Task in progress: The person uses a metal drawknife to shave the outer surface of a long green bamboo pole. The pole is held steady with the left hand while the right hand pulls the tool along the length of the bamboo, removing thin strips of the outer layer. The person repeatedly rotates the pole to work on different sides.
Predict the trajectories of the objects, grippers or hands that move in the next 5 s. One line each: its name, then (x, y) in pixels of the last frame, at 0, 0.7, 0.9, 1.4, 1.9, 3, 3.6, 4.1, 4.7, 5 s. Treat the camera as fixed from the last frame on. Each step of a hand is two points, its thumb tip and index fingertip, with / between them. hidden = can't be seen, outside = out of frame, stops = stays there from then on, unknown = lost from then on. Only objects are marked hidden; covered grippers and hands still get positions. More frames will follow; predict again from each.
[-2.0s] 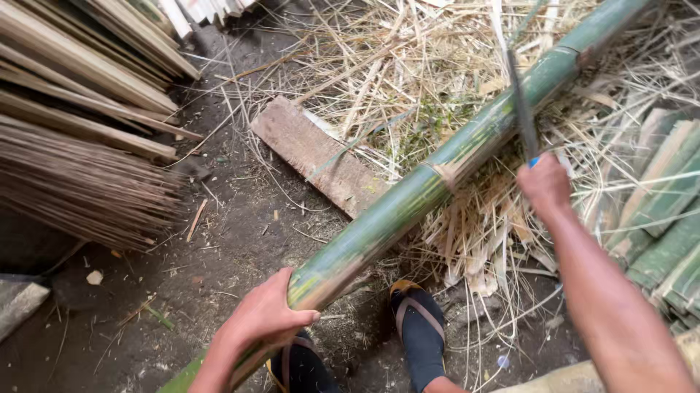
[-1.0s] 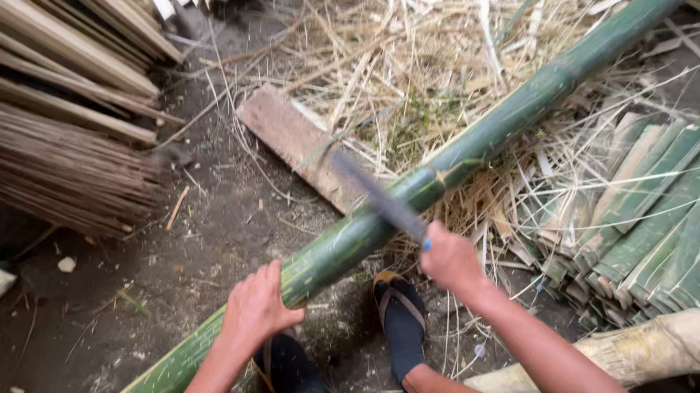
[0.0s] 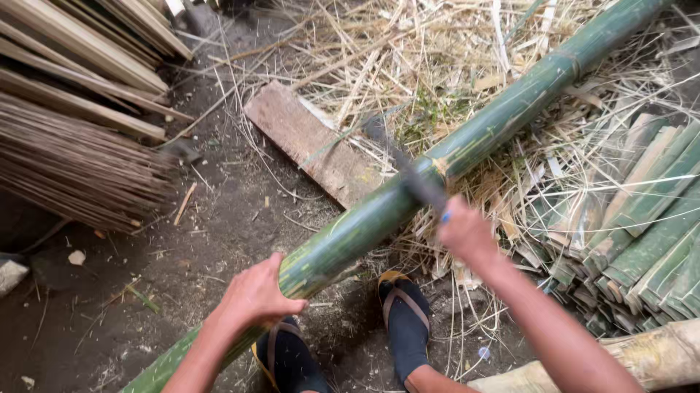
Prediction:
long green bamboo pole: (396, 201) (387, 205) (399, 203) (398, 203) (394, 203) (393, 202) (260, 277) (326, 229) (326, 200) (346, 219)
metal knife with blue handle: (418, 180) (402, 199) (515, 125) (450, 156) (449, 157) (547, 127) (478, 160) (473, 148) (499, 161) (501, 126)
left hand: (301, 312)/(280, 272) (299, 311)/(281, 261) (308, 313)/(282, 269) (312, 312)/(285, 261) (314, 307)/(287, 262) (320, 292)/(299, 247) (331, 263)/(318, 200) (219, 346)/(228, 296) (326, 228)/(309, 194) (279, 313)/(251, 268)
right hand: (449, 218)/(454, 219) (446, 216)/(448, 212) (520, 170)/(529, 175) (474, 199)/(476, 201) (474, 197)/(476, 199) (543, 173)/(546, 183) (459, 194)/(467, 200) (475, 193)/(496, 195) (487, 195)/(499, 204) (499, 175)/(522, 181)

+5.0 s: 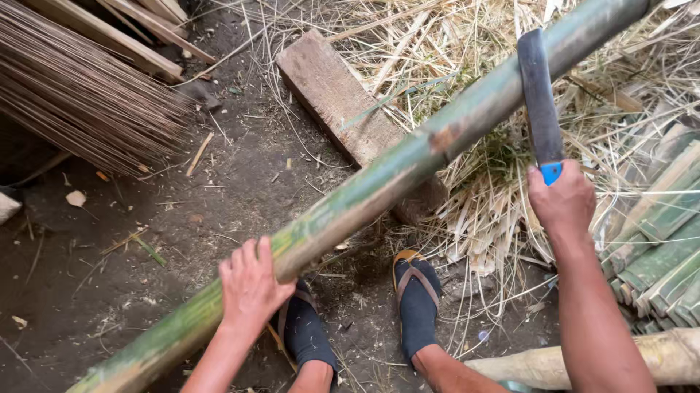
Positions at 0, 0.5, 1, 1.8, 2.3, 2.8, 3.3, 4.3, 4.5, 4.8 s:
long green bamboo pole: (366, 194) (339, 217) (330, 228) (376, 188) (383, 173) (394, 177) (397, 172) (389, 181) stops
metal knife with blue handle: (542, 115) (381, 164) (435, 129) (400, 165) (360, 204) (405, 177) (515, 116) (456, 138) (347, 251) (490, 113)
left hand: (289, 283)/(265, 235) (287, 295)/(257, 252) (286, 294)/(257, 254) (289, 290)/(258, 245) (289, 287)/(260, 239) (289, 288)/(260, 240) (288, 288)/(259, 241) (287, 296)/(259, 246) (287, 294)/(259, 252) (290, 290)/(260, 255)
right hand: (531, 166)/(553, 175) (423, 206)/(430, 200) (464, 180)/(475, 175) (437, 210)/(443, 205) (404, 237)/(409, 227) (451, 217)/(454, 210) (519, 172)/(535, 176) (460, 173)/(468, 178) (381, 271)/(408, 256) (479, 156)/(487, 173)

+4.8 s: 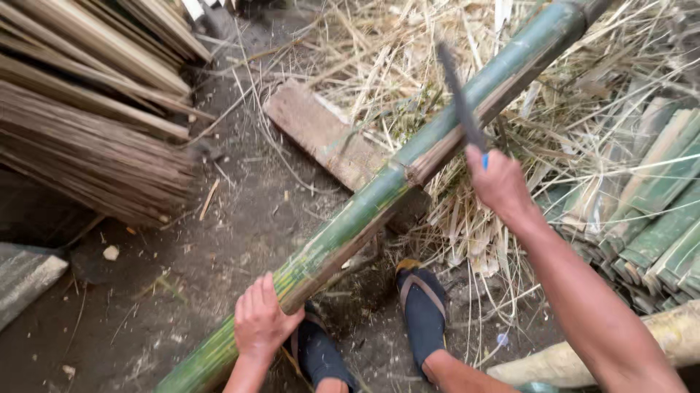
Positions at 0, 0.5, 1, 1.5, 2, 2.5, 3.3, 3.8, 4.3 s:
long green bamboo pole: (385, 194) (387, 194) (396, 184) (408, 188) (403, 190) (403, 189) (389, 189) (389, 189) (423, 187)
metal knife with blue handle: (466, 118) (393, 163) (482, 99) (511, 107) (507, 117) (422, 153) (371, 208) (401, 168) (370, 228)
left hand: (298, 305)/(266, 273) (299, 301)/(268, 273) (302, 300)/(272, 270) (314, 309)/(279, 269) (318, 298)/(287, 254) (323, 293)/(291, 254) (316, 286)/(290, 248) (312, 289)/(293, 248) (322, 305)/(297, 257)
right hand: (462, 158)/(475, 174) (409, 194)/(435, 196) (489, 133)/(502, 164) (517, 141)/(532, 172) (506, 151)/(514, 191) (429, 189)/(447, 214) (392, 231)/(423, 221) (417, 200)/(438, 206) (386, 255)/(414, 252)

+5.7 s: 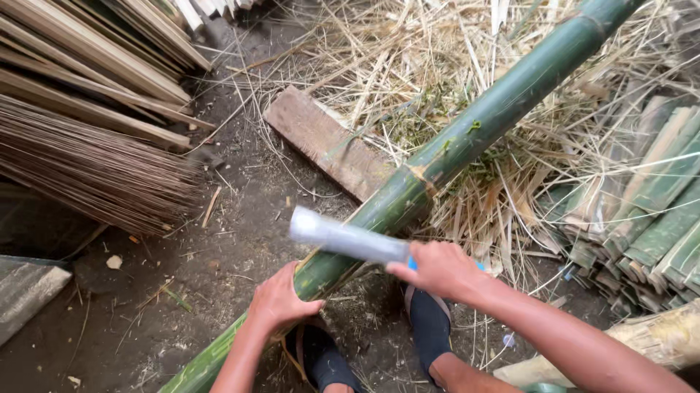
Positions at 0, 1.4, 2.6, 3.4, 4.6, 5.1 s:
long green bamboo pole: (402, 194) (392, 197) (410, 195) (408, 196) (390, 202) (397, 201)
metal knife with blue handle: (370, 247) (429, 161) (378, 203) (440, 149) (398, 172) (381, 214)
right hand: (395, 266)/(417, 258) (448, 188)/(473, 206) (396, 242)/(423, 248) (450, 180)/(471, 210) (416, 204)/(438, 221) (407, 241)/(431, 243)

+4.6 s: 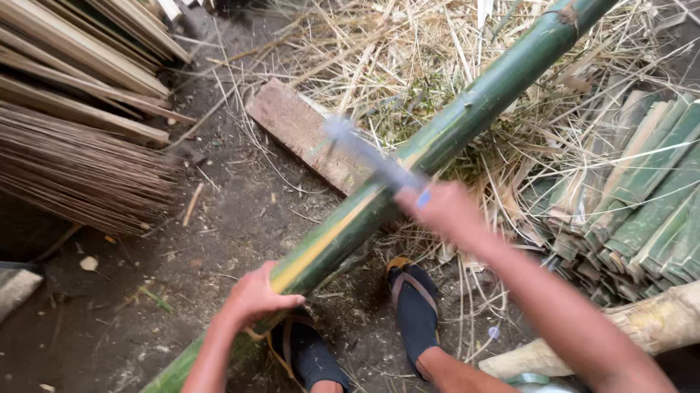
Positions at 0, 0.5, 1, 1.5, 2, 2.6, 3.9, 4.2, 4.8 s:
long green bamboo pole: (378, 196) (385, 195) (391, 180) (430, 176) (424, 171) (414, 181) (408, 185) (400, 188) (391, 197)
metal knife with blue handle: (385, 166) (369, 208) (383, 208) (461, 146) (466, 137) (388, 210) (476, 111) (359, 260) (391, 206)
left hand: (299, 304)/(280, 268) (298, 302)/(281, 267) (293, 296)/(288, 272) (313, 320)/(281, 272) (311, 314)/(281, 272) (310, 313)/(286, 276) (307, 310)/(289, 274) (299, 308)/(290, 275) (298, 320)/(285, 283)
right hand: (404, 197)/(425, 213) (395, 234)/(419, 235) (411, 233)/(428, 229) (463, 177)/(481, 206) (465, 172)/(480, 208) (410, 240)/(432, 247) (474, 145)/(491, 176) (391, 264)/(415, 256) (422, 218)/(446, 217)

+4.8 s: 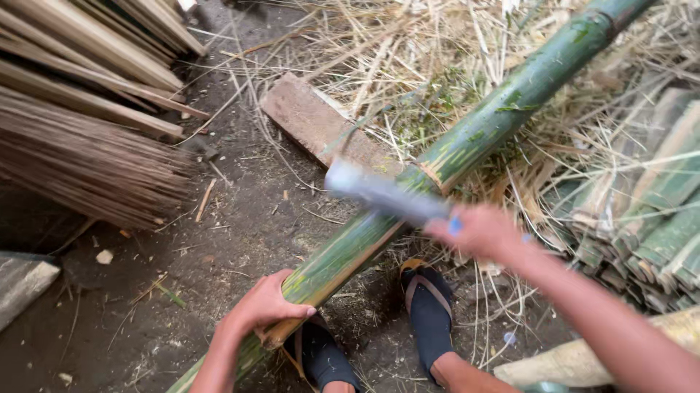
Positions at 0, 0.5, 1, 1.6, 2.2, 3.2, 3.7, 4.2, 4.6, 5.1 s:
long green bamboo pole: (407, 196) (436, 192) (430, 187) (427, 188) (412, 189) (388, 201) (392, 202) (418, 175) (396, 184) (378, 195)
metal knife with blue handle: (407, 205) (376, 250) (394, 229) (365, 281) (391, 214) (395, 203) (399, 204) (487, 169) (530, 152) (461, 143)
left hand: (308, 315)/(296, 277) (320, 323)/(288, 264) (312, 320)/(285, 271) (310, 315)/(292, 276) (305, 312)/(290, 270) (289, 305)/(291, 280) (281, 296)/(292, 277) (378, 232)/(356, 192) (249, 328)/(271, 291) (295, 297)/(268, 243)
right hand: (438, 219)/(462, 219) (402, 275)/(420, 267) (419, 258)/(440, 261) (398, 284)/(422, 269) (421, 230)/(443, 232) (430, 219)/(451, 233) (430, 219)/(454, 231) (480, 200)/(490, 224) (525, 202)/(539, 209) (471, 192)/(481, 196)

